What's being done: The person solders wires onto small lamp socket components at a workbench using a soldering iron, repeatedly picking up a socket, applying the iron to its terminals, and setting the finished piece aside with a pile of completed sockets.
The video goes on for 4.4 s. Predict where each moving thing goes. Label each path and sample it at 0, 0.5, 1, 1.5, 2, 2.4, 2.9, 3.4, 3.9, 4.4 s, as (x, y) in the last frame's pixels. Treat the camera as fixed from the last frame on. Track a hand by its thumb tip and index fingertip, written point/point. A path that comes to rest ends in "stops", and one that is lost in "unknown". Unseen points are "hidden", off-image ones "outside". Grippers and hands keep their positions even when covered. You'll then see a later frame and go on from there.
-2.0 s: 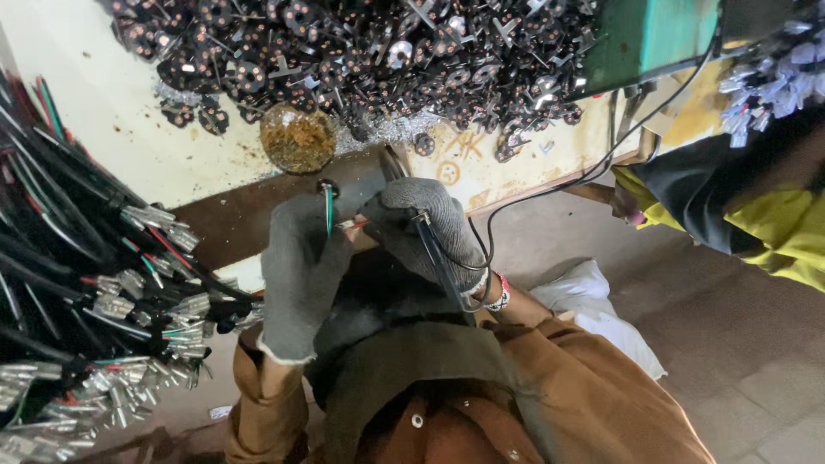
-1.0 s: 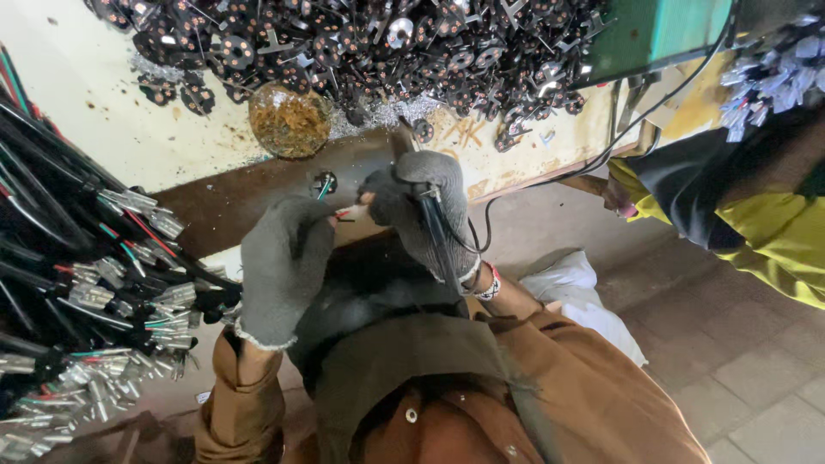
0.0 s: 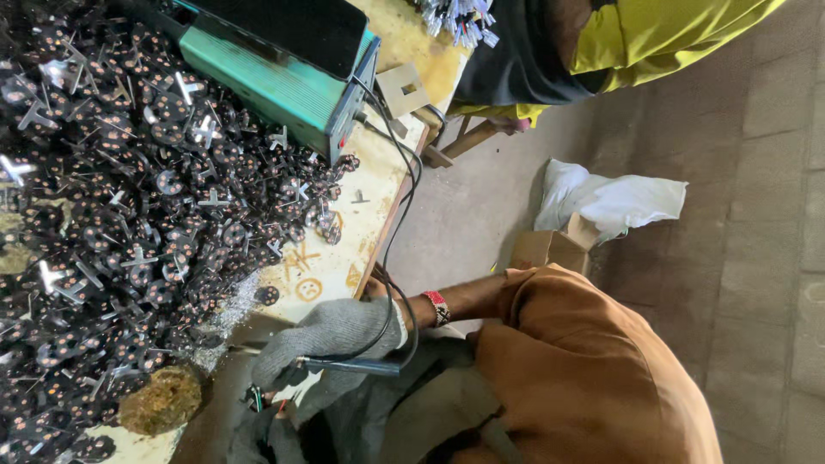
soldering iron with blue handle: (322, 362) (332, 340) (343, 332) (361, 317) (364, 302) (352, 336) (348, 342) (346, 341) (345, 339) (382, 330)
black cable with round socket attached: (259, 402) (272, 416) (277, 383) (281, 375) (142, 446) (290, 379) (283, 371) (285, 362) (284, 360) (291, 363)
left hand: (276, 386)/(267, 384) (288, 419)/(279, 420) (311, 389)/(297, 387) (295, 392)/(278, 386) (175, 440)/(163, 444) (314, 396)/(301, 393) (288, 381)/(271, 385) (291, 374)/(278, 376) (299, 369)/(280, 373) (297, 366)/(284, 373)
right hand: (298, 367)/(277, 365) (297, 377)/(281, 351) (305, 377)/(283, 347) (321, 357)/(314, 355) (319, 309)/(305, 318) (332, 370)/(302, 348) (305, 345)/(290, 341) (314, 369)/(288, 351) (308, 364)/(279, 349) (357, 347)/(347, 338)

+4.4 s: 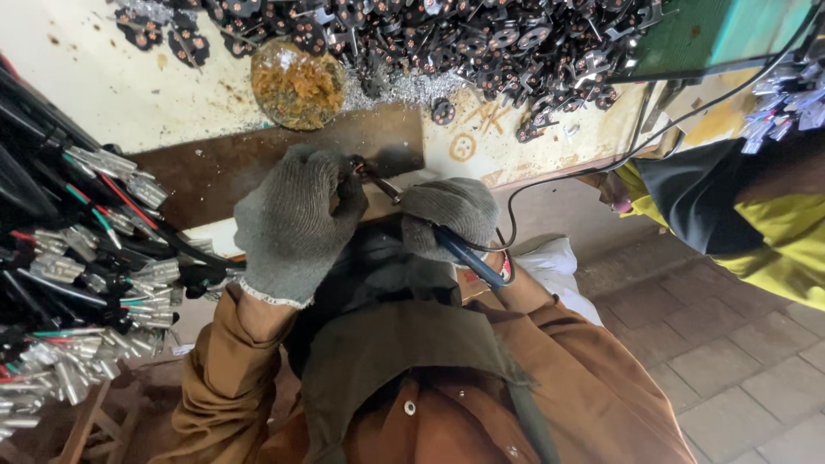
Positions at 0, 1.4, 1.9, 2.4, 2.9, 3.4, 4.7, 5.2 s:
soldering iron with blue handle: (436, 229) (435, 229) (432, 238) (513, 250) (395, 102) (477, 180) (407, 192) (498, 205)
black cable with round socket attached: (355, 168) (355, 168) (357, 173) (322, 171) (325, 169) (325, 168) (322, 169) (316, 167)
left hand: (353, 175)/(343, 169) (354, 186)/(349, 176) (355, 195)/(348, 183) (329, 183)/(314, 171) (325, 182)/(315, 180) (321, 180)/(316, 174) (321, 182)/(310, 171) (312, 178)/(307, 175)
right hand: (400, 216)/(407, 203) (391, 216)/(400, 197) (404, 238)/(404, 220) (475, 227)/(464, 231) (374, 71)/(356, 41) (431, 137)/(454, 135) (381, 175)/(370, 161) (480, 183)/(421, 177)

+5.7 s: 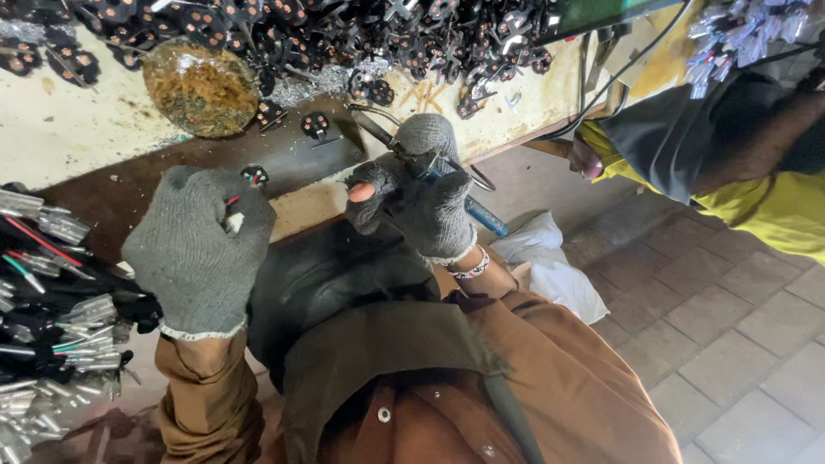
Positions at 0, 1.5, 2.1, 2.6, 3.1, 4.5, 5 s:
soldering iron with blue handle: (438, 168) (409, 175) (371, 194) (450, 205) (404, 177) (393, 226) (407, 209)
black cable with round socket attached: (250, 180) (312, 174) (264, 192) hidden hidden hidden hidden
black cable with red and green wires: hidden hidden hidden hidden hidden (305, 213) (328, 214)
left hand: (248, 199)/(239, 194) (310, 185)/(301, 185) (284, 217)/(258, 171) (291, 194)/(274, 149) outside (300, 223)/(305, 222) (321, 223)/(317, 219)
right hand: (471, 182)/(364, 179) (342, 171)/(363, 165) (331, 173)/(340, 159) (383, 138)/(377, 135) (366, 159)/(369, 143) (329, 229)/(350, 198) (339, 206)/(375, 174)

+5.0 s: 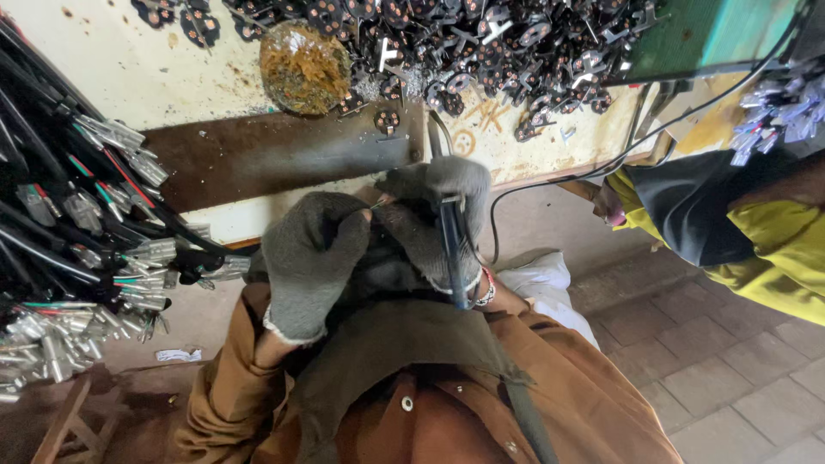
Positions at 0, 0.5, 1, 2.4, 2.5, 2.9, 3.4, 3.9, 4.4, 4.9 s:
soldering iron with blue handle: (449, 215) (443, 202) (443, 204) (421, 237) (419, 235) (420, 229) (416, 231) (418, 229) (415, 235) (464, 205)
black cable with red and green wires: (371, 206) (273, 108) (330, 171) (346, 170) (345, 166) (344, 167) (346, 166) (344, 166) (346, 166) (349, 176)
round black lamp socket: (387, 121) (387, 121) (373, 144) (354, 149) (353, 145) (354, 148) (353, 143) (354, 147) (352, 142) (362, 161)
left hand: (361, 214)/(358, 210) (287, 96)/(274, 96) (329, 172)/(318, 166) (356, 186)/(341, 182) (356, 186)/(342, 179) (352, 171)/(343, 168) (356, 178)/(341, 171) (354, 174)/(339, 173) (354, 182)/(343, 175) (350, 179)/(344, 182)
right hand: (385, 201)/(426, 177) (386, 177)/(408, 184) (389, 171)/(424, 163) (385, 237)/(391, 207) (386, 235)/(392, 207) (391, 211)/(398, 197) (389, 228)/(395, 209) (383, 217)/(394, 197) (395, 225)/(396, 210) (431, 207)/(432, 189)

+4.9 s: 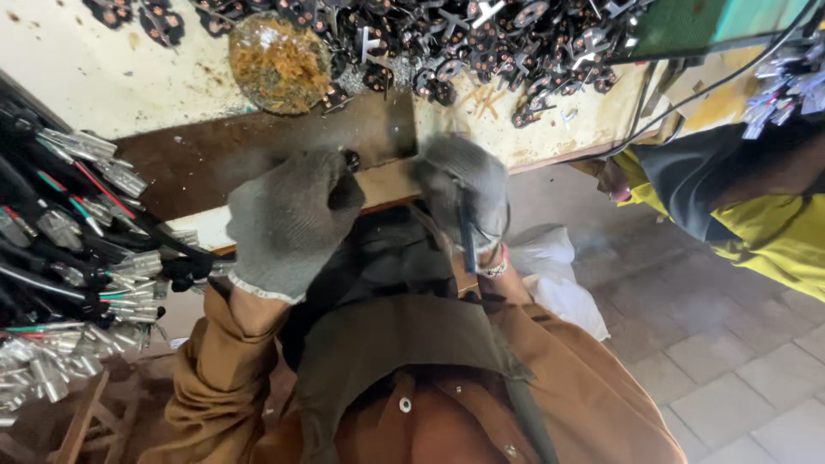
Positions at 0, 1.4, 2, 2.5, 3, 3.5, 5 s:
soldering iron with blue handle: (462, 196) (436, 206) (435, 236) (433, 218) (437, 216) (439, 215) (424, 203)
black cable with red and green wires: (340, 170) (340, 183) (335, 180) (339, 172) (332, 178) (349, 198) (350, 194)
left hand: (342, 174)/(335, 177) (345, 188)/(335, 184) (344, 186)/(326, 181) (344, 184)/(327, 179) (347, 214)/(341, 201) (345, 212)/(347, 207) (339, 205)/(336, 196)
right hand: (427, 199)/(428, 179) (397, 205)/(404, 196) (369, 217)/(368, 201) (371, 218)/(378, 201) (381, 194)/(382, 181) (377, 201)/(375, 180) (391, 202)/(398, 178)

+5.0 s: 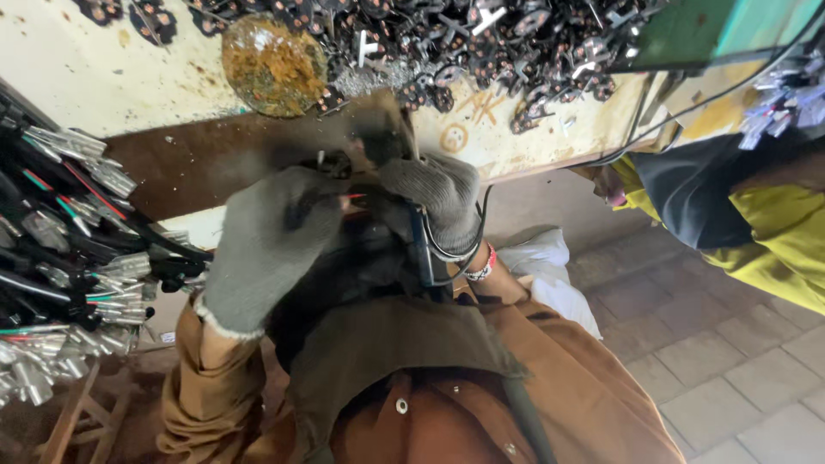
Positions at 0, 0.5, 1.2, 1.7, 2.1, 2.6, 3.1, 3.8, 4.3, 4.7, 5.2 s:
soldering iron with blue handle: (420, 206) (412, 210) (414, 198) (427, 228) (419, 236) (425, 225) (424, 229) (427, 231) (486, 193) (443, 171) (444, 202)
black cable with red and green wires: (346, 196) (346, 159) (347, 158) (344, 163) (346, 164) (344, 161) (347, 164) (349, 162) (346, 162) (307, 167) (305, 167)
round black lamp socket: (335, 164) (355, 151) (352, 147) (349, 154) (350, 157) (348, 153) (351, 157) (354, 156) (350, 154) (314, 159) (313, 158)
left hand: (334, 207)/(331, 198) (334, 178)/(333, 160) (347, 172)/(339, 155) (344, 162)/(337, 160) (350, 174)/(339, 176) (352, 177)/(344, 167) (354, 178)/(342, 176) (365, 188)/(345, 176) (347, 179)/(339, 171) (315, 177)/(300, 174) (314, 177)/(300, 174)
right hand: (387, 204)/(394, 181) (372, 181)/(389, 168) (358, 188)/(382, 154) (393, 212)/(398, 197) (392, 217)/(395, 210) (392, 220)/(396, 193) (391, 222)/(390, 211) (397, 219)/(401, 216) (482, 178)/(466, 174) (375, 153)/(379, 136) (373, 174)/(437, 146)

